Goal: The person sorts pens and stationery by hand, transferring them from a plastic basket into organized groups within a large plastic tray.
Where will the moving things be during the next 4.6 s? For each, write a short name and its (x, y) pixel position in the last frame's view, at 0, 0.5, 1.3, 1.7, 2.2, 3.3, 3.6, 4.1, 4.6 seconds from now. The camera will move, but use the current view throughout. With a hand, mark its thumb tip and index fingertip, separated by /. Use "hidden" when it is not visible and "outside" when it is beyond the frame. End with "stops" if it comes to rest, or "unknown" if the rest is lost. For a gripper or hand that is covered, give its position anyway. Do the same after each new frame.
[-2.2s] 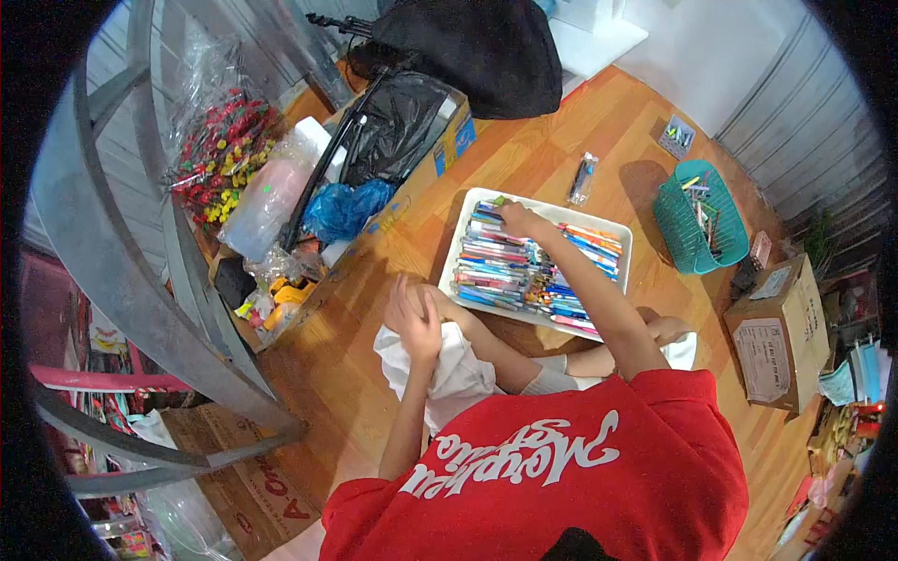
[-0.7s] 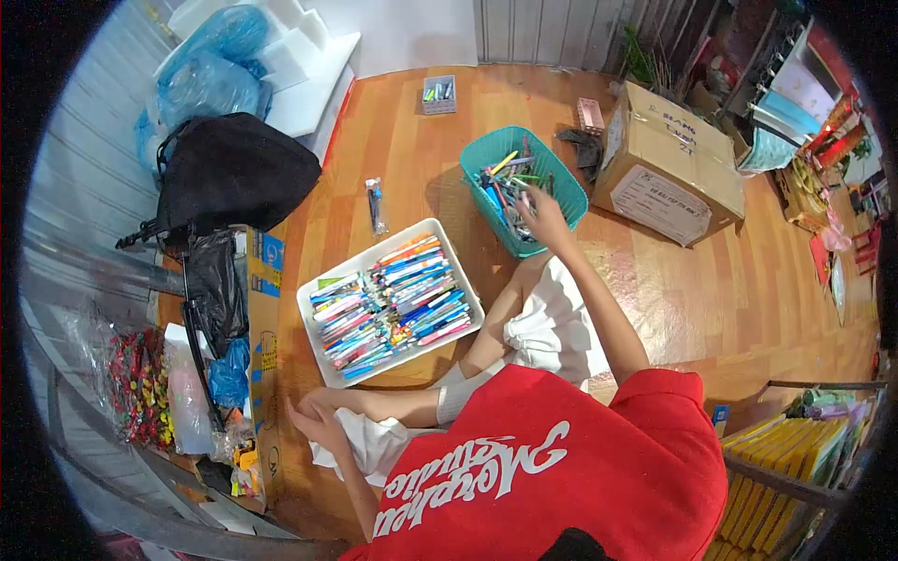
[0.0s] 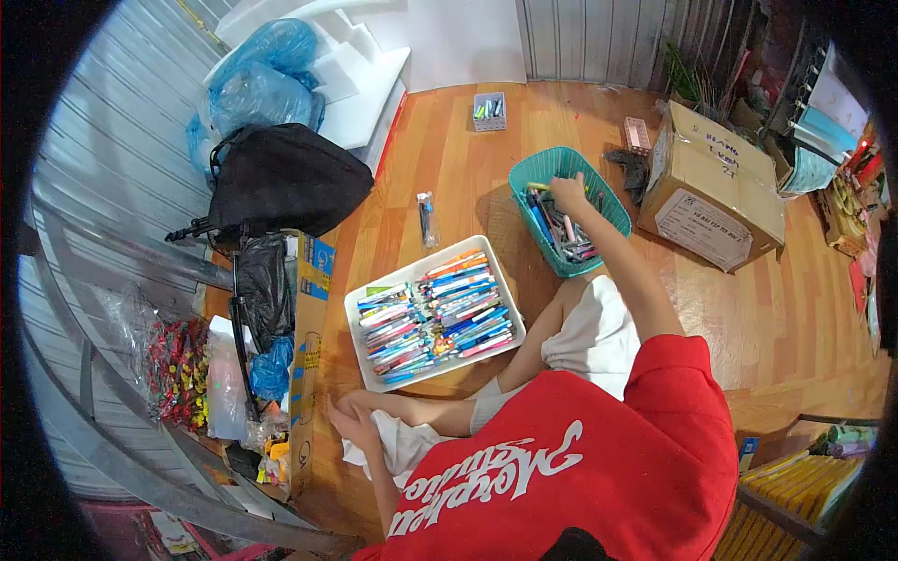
bunch of yellow and green pens: (547, 191) (576, 177) (477, 345) (438, 412) (429, 404) (389, 426) (410, 422) (439, 407) (338, 421)
left hand: (352, 403)/(329, 398) (352, 403)/(330, 397) (464, 389)/(449, 327) (424, 395)/(443, 382) (419, 401)/(427, 374) (378, 405)/(392, 401) (403, 411)/(411, 404) (450, 407)/(451, 394) (325, 408)/(331, 404)
right hand: (557, 198)/(556, 187) (599, 195)/(590, 182) (499, 364)/(489, 338) (470, 436)/(440, 404) (458, 423)/(442, 398) (456, 399)/(439, 391) (456, 387)/(430, 405) (466, 390)/(447, 386) (431, 339)/(431, 335)

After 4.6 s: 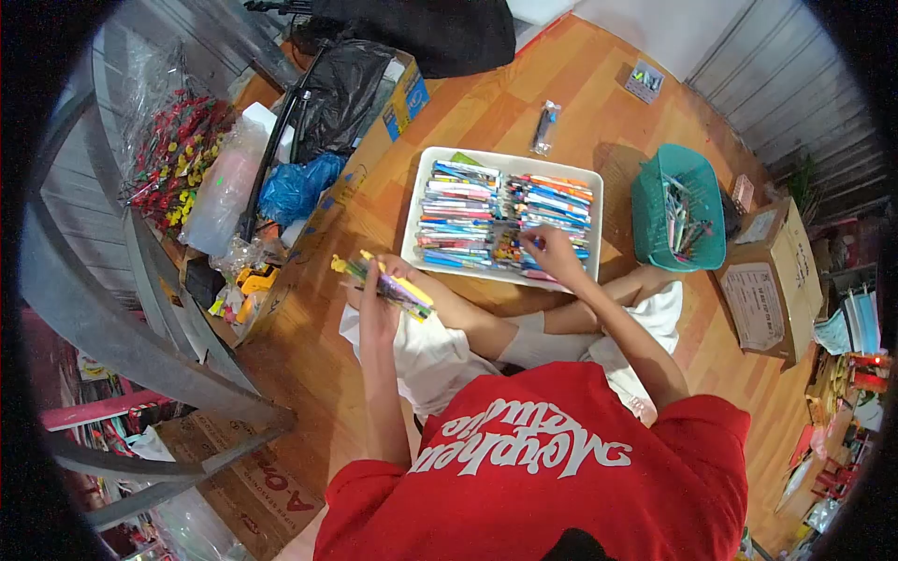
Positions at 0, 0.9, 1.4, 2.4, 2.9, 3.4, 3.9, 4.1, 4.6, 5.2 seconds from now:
bunch of yellow and green pens: (387, 285) (376, 273) (391, 275) (390, 305) (389, 304) (389, 304) (389, 306) (388, 306) (388, 306) (431, 292)
left hand: (375, 261)/(383, 259) (365, 258)/(374, 259) (380, 258)/(393, 256) (378, 288)/(390, 284) (377, 288)/(389, 284) (377, 287)/(388, 282) (376, 287)/(387, 283) (377, 287)/(388, 283) (376, 288)/(387, 282) (419, 274)/(440, 267)
right hand: (523, 243)/(523, 239) (487, 185)/(488, 180) (490, 222)/(488, 215) (483, 240)/(483, 233) (486, 239)/(488, 234) (483, 259)/(489, 255) (484, 259)/(486, 253) (486, 254)/(489, 250) (483, 254)/(480, 241) (491, 277)/(485, 273)

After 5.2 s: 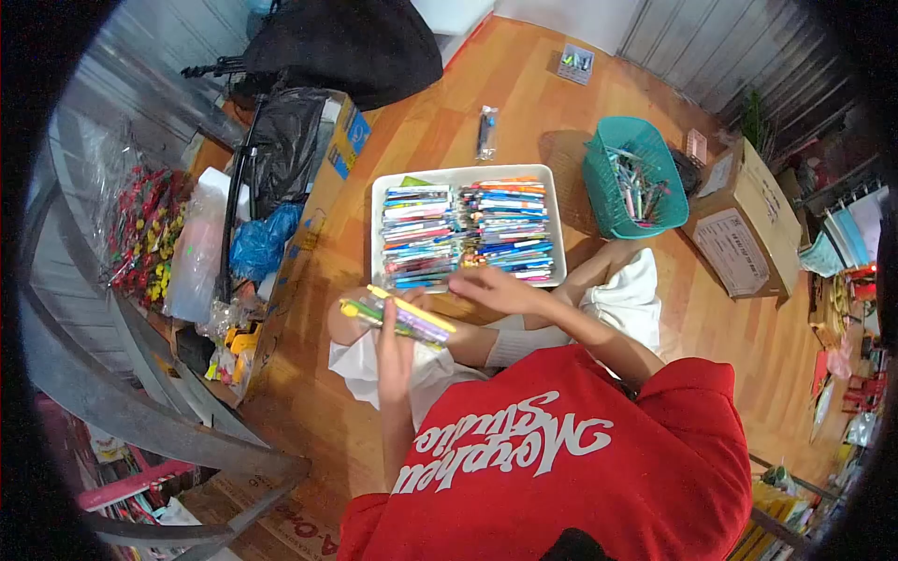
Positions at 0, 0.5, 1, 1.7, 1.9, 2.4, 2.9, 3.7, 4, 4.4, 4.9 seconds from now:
bunch of yellow and green pens: (401, 316) (455, 308) (414, 270) (401, 278) (403, 281) (403, 281) (403, 281) (421, 258) (415, 258) (412, 261) (424, 258)
left hand: (386, 301)/(405, 290) (449, 290)/(463, 275) (399, 256)/(409, 249) (384, 264)/(397, 258) (385, 264)/(398, 257) (383, 262)/(398, 256) (385, 263)/(400, 255) (373, 273)/(366, 267) (364, 285)/(357, 270) (363, 265)/(358, 252) (403, 282)/(406, 256)
right hand: (454, 288)/(449, 287) (487, 321)/(477, 333) (441, 274)/(445, 280) (440, 234)/(430, 224) (440, 233)/(429, 221) (442, 230)/(430, 216) (438, 236)/(425, 216) (459, 261)/(466, 272) (446, 259)/(457, 268) (440, 261)/(436, 246) (475, 253)/(469, 237)

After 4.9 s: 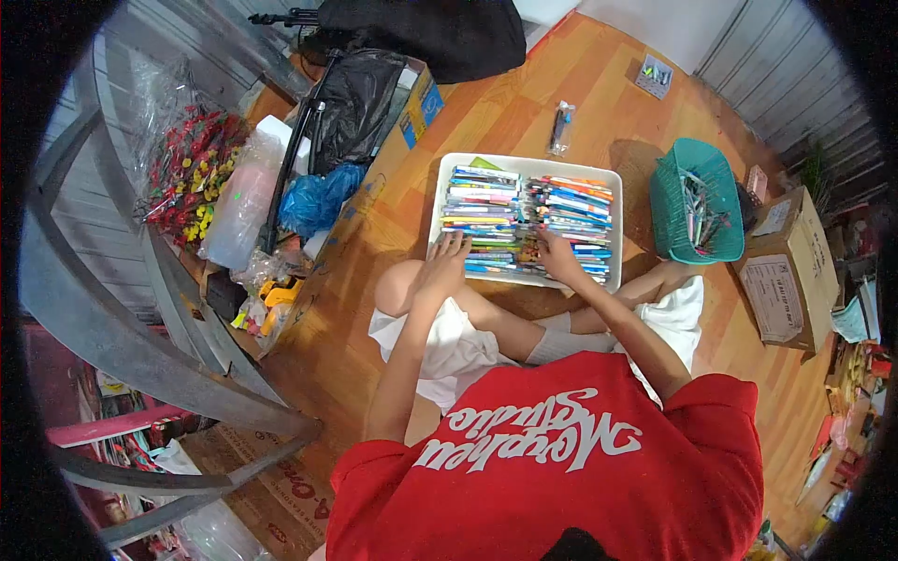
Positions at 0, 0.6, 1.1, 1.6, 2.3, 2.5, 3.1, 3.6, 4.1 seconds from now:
bunch of white, pink and blue pens: hidden hidden hidden (703, 225) (717, 224) (733, 216) (749, 234) (649, 297) (669, 304)
left hand: (460, 263)/(467, 238) (499, 230)/(489, 196) (500, 220)/(488, 192) (467, 201)/(450, 183) (455, 205)/(444, 194) unknown
right hand: (537, 247)/(533, 230) (542, 253)/(540, 241) (625, 250)/(621, 237) (689, 230)/(699, 230) (711, 212)/(708, 217) (728, 203)/(721, 204) (749, 218)/(736, 218) (644, 297)/(640, 294) (657, 311)/(668, 277)

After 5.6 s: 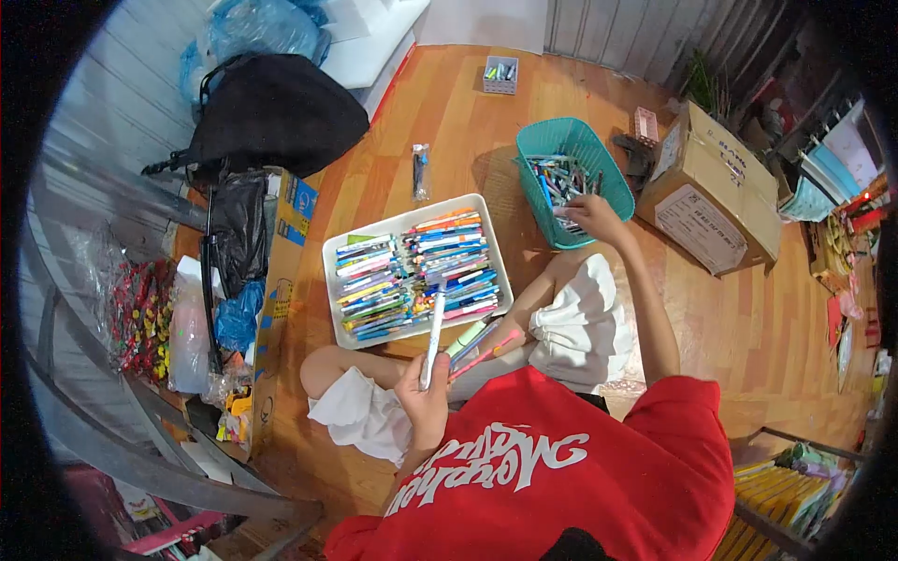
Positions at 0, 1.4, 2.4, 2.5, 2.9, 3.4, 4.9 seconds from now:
bunch of white, pink and blue pens: (463, 344) (460, 349) (449, 259) (450, 265) (455, 273) (455, 273) hidden
left hand: (442, 356)/(443, 355) (429, 370)/(432, 367) (372, 375)/(379, 363) (347, 380)/(351, 369) (338, 381)/(340, 370) (442, 291)/(416, 284) (453, 303)/(427, 277)
right hand: (563, 215)/(566, 213) (472, 343)/(455, 313) (454, 264)/(450, 252) (450, 271)/(444, 255) (454, 287)/(441, 264) (505, 295)/(488, 273) (543, 162)/(554, 155)

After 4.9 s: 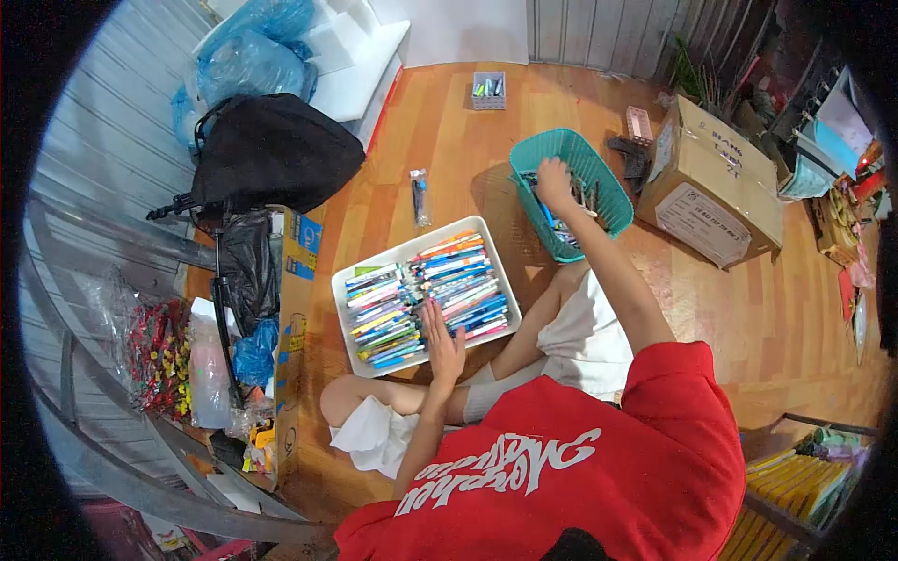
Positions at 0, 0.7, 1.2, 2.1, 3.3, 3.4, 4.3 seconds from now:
bunch of pens with blue marker and yellow pencil: hidden (558, 194) (576, 179) (425, 355) (421, 365) (403, 362) (432, 380)
left hand: (462, 327)/(434, 304) (459, 325)/(434, 306) (458, 326)/(436, 309) (453, 344)/(463, 322) (438, 368)/(450, 352) (418, 355)/(432, 338) (448, 376)/(468, 355)
right hand: (538, 178)/(548, 169) (545, 209)/(557, 194) (585, 192)/(579, 196) (449, 387)/(455, 395) (454, 339)/(426, 348) (449, 344)/(421, 354) (455, 411)/(453, 424)

